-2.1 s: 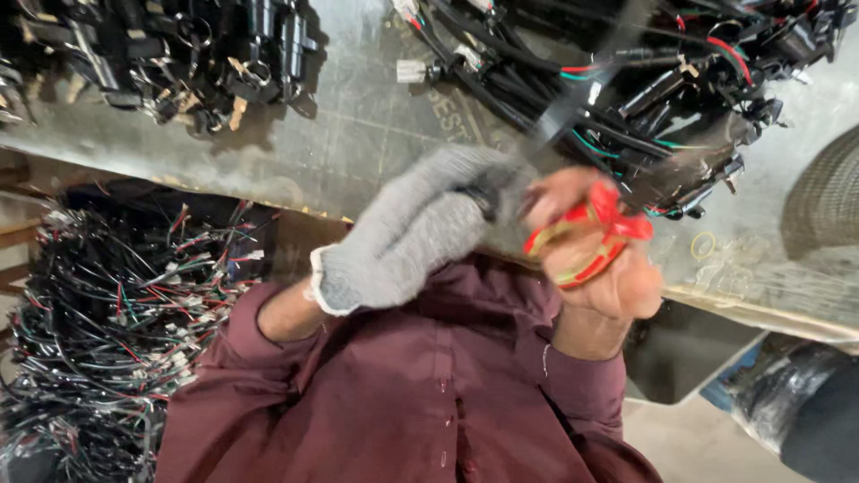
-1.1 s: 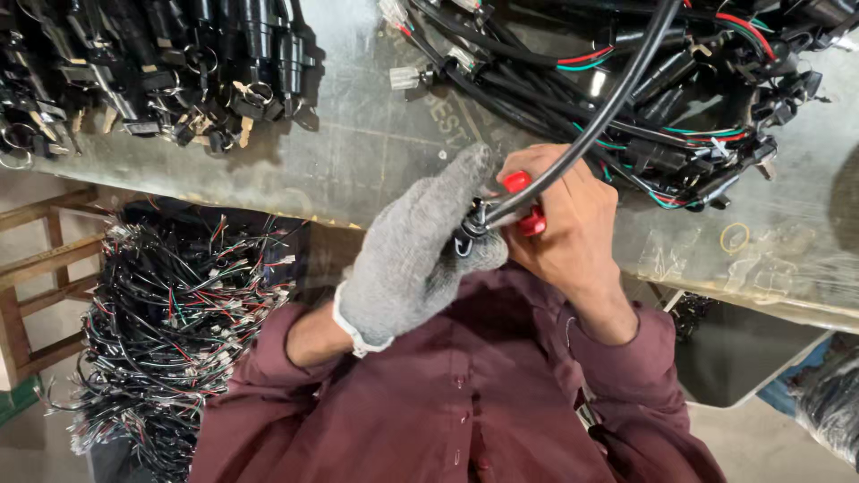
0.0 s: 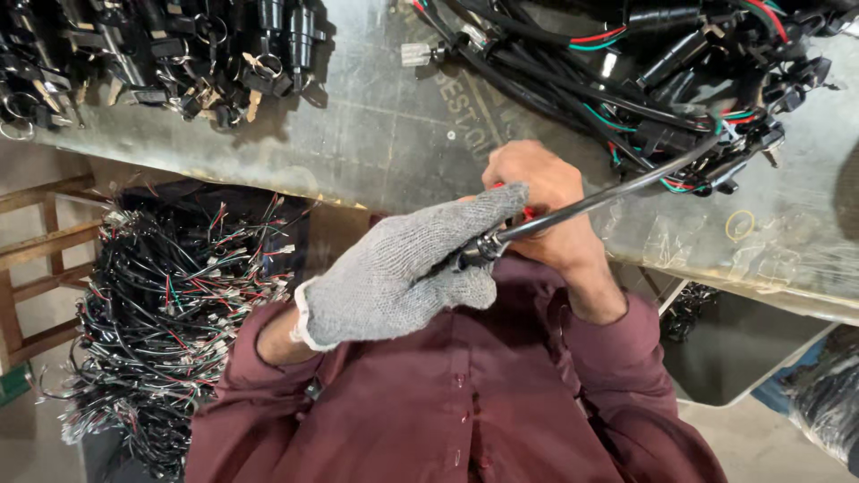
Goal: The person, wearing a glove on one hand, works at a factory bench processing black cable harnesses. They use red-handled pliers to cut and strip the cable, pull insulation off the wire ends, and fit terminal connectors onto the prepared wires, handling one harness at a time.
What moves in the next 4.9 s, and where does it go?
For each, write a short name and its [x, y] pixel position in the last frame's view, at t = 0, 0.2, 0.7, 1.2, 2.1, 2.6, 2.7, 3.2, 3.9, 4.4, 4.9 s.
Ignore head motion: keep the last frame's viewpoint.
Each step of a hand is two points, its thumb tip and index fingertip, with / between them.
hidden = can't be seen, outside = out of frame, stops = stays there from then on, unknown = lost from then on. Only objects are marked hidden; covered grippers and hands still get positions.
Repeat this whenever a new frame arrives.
red and yellow pliers: [529, 213] [511, 212] [498, 159] [542, 164] stops
black ignition switch cable harness: [601, 197] [574, 193] [98, 0] hidden hidden hidden hidden hidden hidden hidden hidden
black ignition switch cable harness: hidden hidden hidden hidden [456, 211] [460, 211] [453, 218] [713, 251] [464, 81] [350, 188] [423, 106]
left hand: [476, 290]/[505, 198] [475, 256]/[477, 164] [207, 69]/outside [513, 204]/[508, 116] [451, 198]/[458, 168] [397, 189]/[391, 158] [413, 190]/[406, 158] [569, 320]/[569, 315] [484, 159]/[489, 120] [513, 219]/[489, 135] [519, 195]/[529, 145]
right hand: [469, 213]/[499, 193] [484, 219]/[503, 190] [490, 176]/[539, 112] unknown

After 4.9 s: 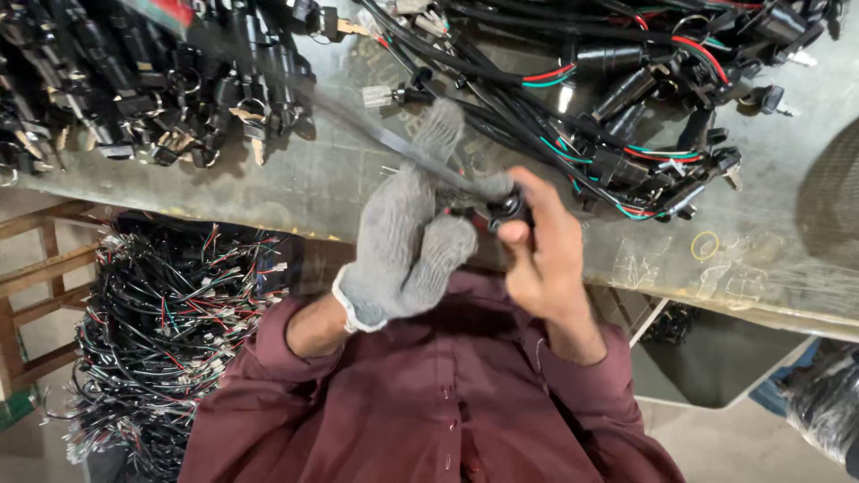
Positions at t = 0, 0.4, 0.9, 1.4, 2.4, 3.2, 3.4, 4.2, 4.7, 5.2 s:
red and yellow pliers: [459, 209] [459, 209] [459, 209] [459, 209] [493, 206] [494, 229] [503, 231] [497, 242] [489, 236] [488, 232]
black ignition switch cable harness: [389, 141] [409, 110] [422, 151] [412, 82] [564, 152] [546, 126] [566, 143] [561, 143] [552, 138] [507, 208]
left hand: [479, 229]/[486, 182] [494, 247]/[514, 184] [472, 253]/[480, 236] [412, 172]/[430, 140] [427, 233]/[439, 181] [465, 265]/[445, 175] [474, 266]/[455, 180] [450, 247]/[462, 193] [454, 249]/[446, 174] [432, 278]/[438, 213]
right hand: [500, 216]/[506, 179] [501, 223]/[494, 206] [485, 252]/[452, 211] [436, 240]/[498, 165] [466, 197]/[494, 183] [477, 230]/[483, 204] [477, 228]/[491, 207] [468, 243]/[492, 223] [466, 234]/[480, 209] [454, 230]/[466, 202]

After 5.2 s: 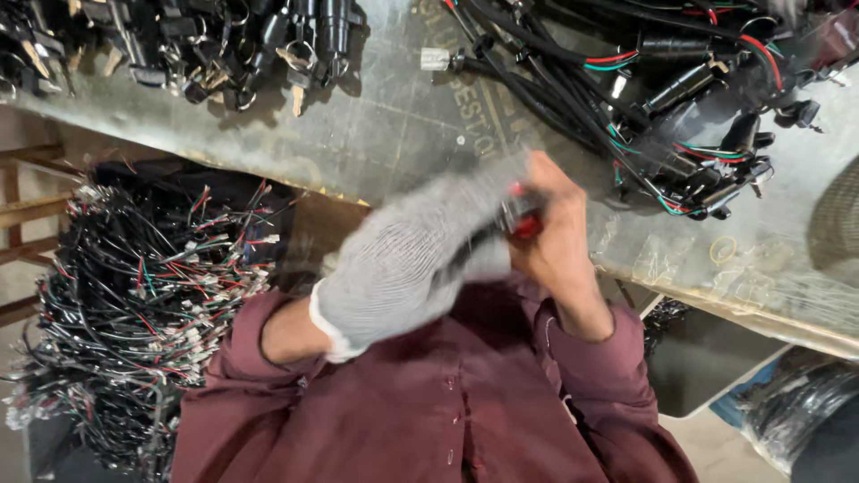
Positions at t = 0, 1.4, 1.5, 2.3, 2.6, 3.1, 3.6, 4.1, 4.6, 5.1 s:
red and yellow pliers: [521, 215] [504, 155] stops
black ignition switch cable harness: hidden [676, 171] [714, 156] [464, 231] [679, 305] [615, 192] [383, 176] [371, 156] [375, 154] [393, 126]
left hand: [470, 251]/[495, 182] [545, 251]/[557, 222] [529, 231]/[548, 213] [472, 253]/[485, 222] [548, 334]/[555, 321] [497, 204]/[509, 176] [497, 207]/[486, 165] [502, 225]/[501, 143] [493, 216]/[493, 150] [504, 245]/[530, 184]
right hand: [485, 210]/[503, 181] [761, 207]/[705, 166] [713, 210]/[659, 183] [488, 261]/[501, 224] outside/[821, 378] [776, 209]/[780, 148] [504, 216]/[510, 172] [505, 218]/[518, 176] [505, 216]/[503, 174] [501, 215]/[478, 179]

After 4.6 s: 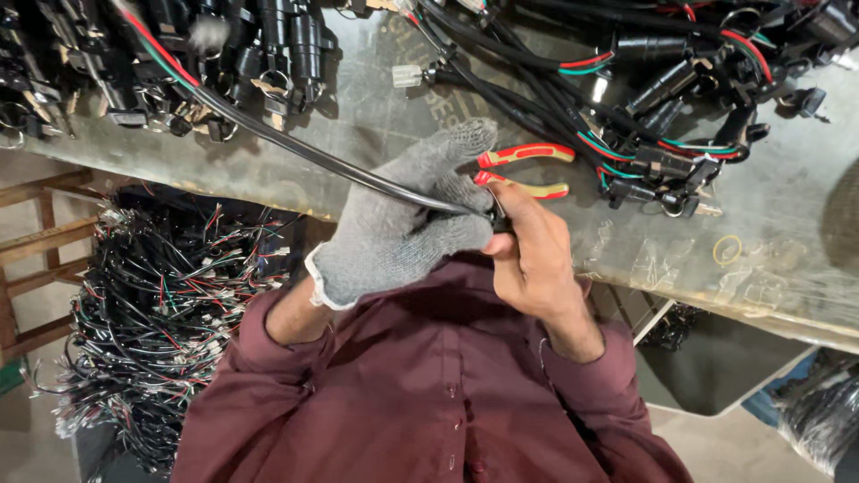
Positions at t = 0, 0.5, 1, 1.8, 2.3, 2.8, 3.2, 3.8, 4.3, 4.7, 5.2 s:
red and yellow pliers: [486, 169] [486, 169] [486, 169] [543, 181] [507, 223] [497, 217] [512, 236] [496, 236] [491, 218] [482, 193] [489, 204]
black ignition switch cable harness: [356, 174] [368, 147] [451, 150] [511, 119] [582, 142] [519, 115] [562, 127] [567, 140] [505, 196] [97, 33] hidden
left hand: [474, 231]/[472, 163] [486, 260]/[507, 198] [475, 251]/[484, 234] [439, 212]/[451, 179] [441, 250]/[440, 186] [475, 264]/[450, 174] [441, 248]/[456, 189] [466, 273]/[467, 189] [457, 264]/[451, 176] [194, 95]/outside [505, 216]/[500, 123]
right hand: [494, 226]/[489, 184] [485, 228]/[463, 191] [483, 256]/[453, 213] [512, 205]/[533, 165] [476, 211]/[500, 189] [487, 217]/[500, 188] [492, 232]/[521, 216] [468, 219]/[493, 205] [462, 210]/[488, 190] [493, 166]/[525, 114] [698, 78]/[685, 98]

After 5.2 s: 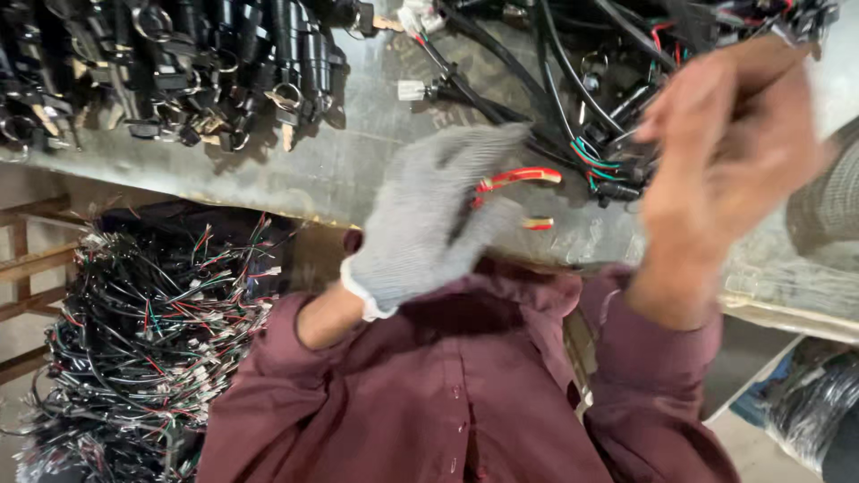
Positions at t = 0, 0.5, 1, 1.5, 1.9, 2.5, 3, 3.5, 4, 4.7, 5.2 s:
red and yellow pliers: [489, 188] [489, 188] [489, 188] [489, 188] [489, 188] [489, 188] [489, 188] [489, 188] [489, 188] [522, 188] [512, 218]
black ignition switch cable harness: [738, 114] [623, 158] [438, 260] [621, 309] [615, 234] [364, 207] [420, 104] [402, 138] [455, 122] [491, 108] [564, 162]
left hand: [507, 213]/[501, 125] [475, 210]/[486, 180] [404, 237]/[390, 193] [574, 359]/[561, 279] [504, 269]/[506, 299] [474, 244]/[455, 184] [484, 235]/[477, 179] [483, 256]/[497, 207] [479, 237]/[486, 227] [446, 213]/[457, 181] [490, 273]/[470, 166]
right hand: [674, 80]/[664, 99] [599, 186]/[553, 198] [441, 264]/[465, 256] [829, 366]/[766, 393] [780, 235]/[763, 217] [487, 228]/[479, 186] [496, 223]/[484, 192] [474, 242]/[458, 223] [483, 250]/[460, 209] [494, 215]/[520, 185] [472, 214]/[505, 192]

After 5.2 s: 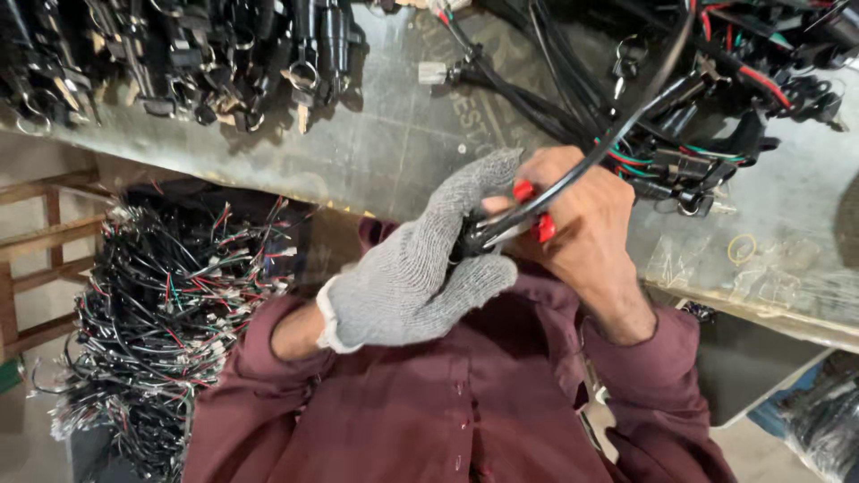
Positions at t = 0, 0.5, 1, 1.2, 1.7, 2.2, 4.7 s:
red and yellow pliers: [533, 215] [527, 209] [540, 233] [533, 230] [527, 237] [511, 219] [506, 192]
black ignition switch cable harness: [593, 156] [587, 128] [602, 137] [605, 134] [616, 211] [583, 132] hidden
left hand: [506, 271]/[490, 156] [499, 253]/[484, 158] [487, 244]/[486, 183] [471, 238]/[485, 181] [495, 312]/[517, 212] [475, 239]/[468, 167] [587, 77]/outside
right hand: [490, 205]/[527, 184] [511, 211]/[522, 183] [513, 227]/[548, 215] [504, 235]/[539, 219] [476, 232]/[510, 219] [504, 226]/[522, 209] outside

